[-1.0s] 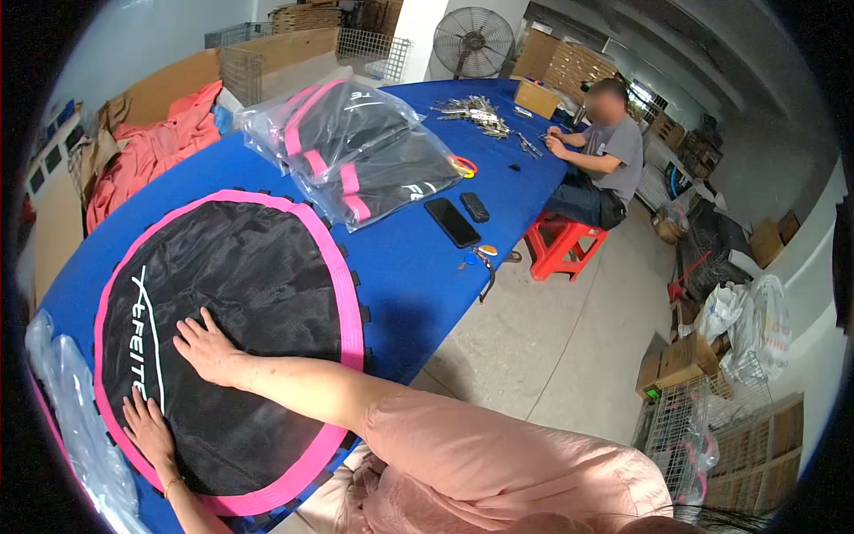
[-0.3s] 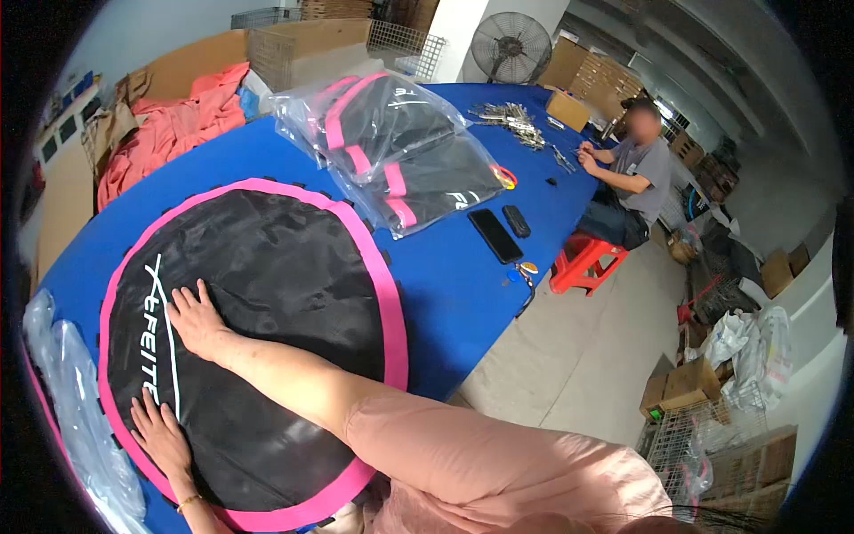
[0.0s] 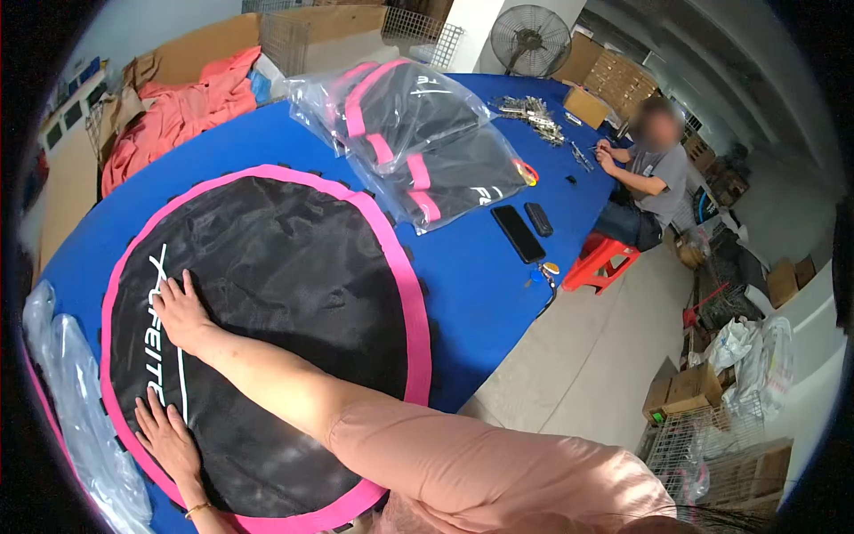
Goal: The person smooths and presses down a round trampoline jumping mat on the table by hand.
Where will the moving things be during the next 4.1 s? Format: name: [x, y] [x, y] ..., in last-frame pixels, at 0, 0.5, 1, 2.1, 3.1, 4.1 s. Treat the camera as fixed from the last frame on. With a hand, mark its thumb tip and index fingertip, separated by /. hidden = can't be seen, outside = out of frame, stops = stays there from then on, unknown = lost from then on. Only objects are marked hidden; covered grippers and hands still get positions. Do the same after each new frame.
right hand: [164, 317]/[155, 290] [208, 298]/[200, 272] [288, 294]/[276, 264] [201, 277]/[195, 252] [290, 292]/[276, 262] [267, 314]/[249, 285]

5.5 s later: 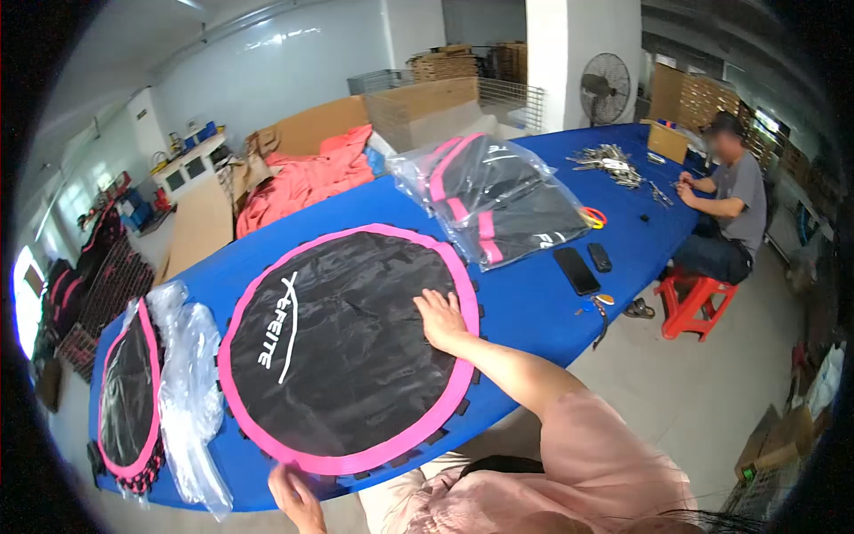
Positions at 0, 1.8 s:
left hand: [294, 475]/[283, 463] outside

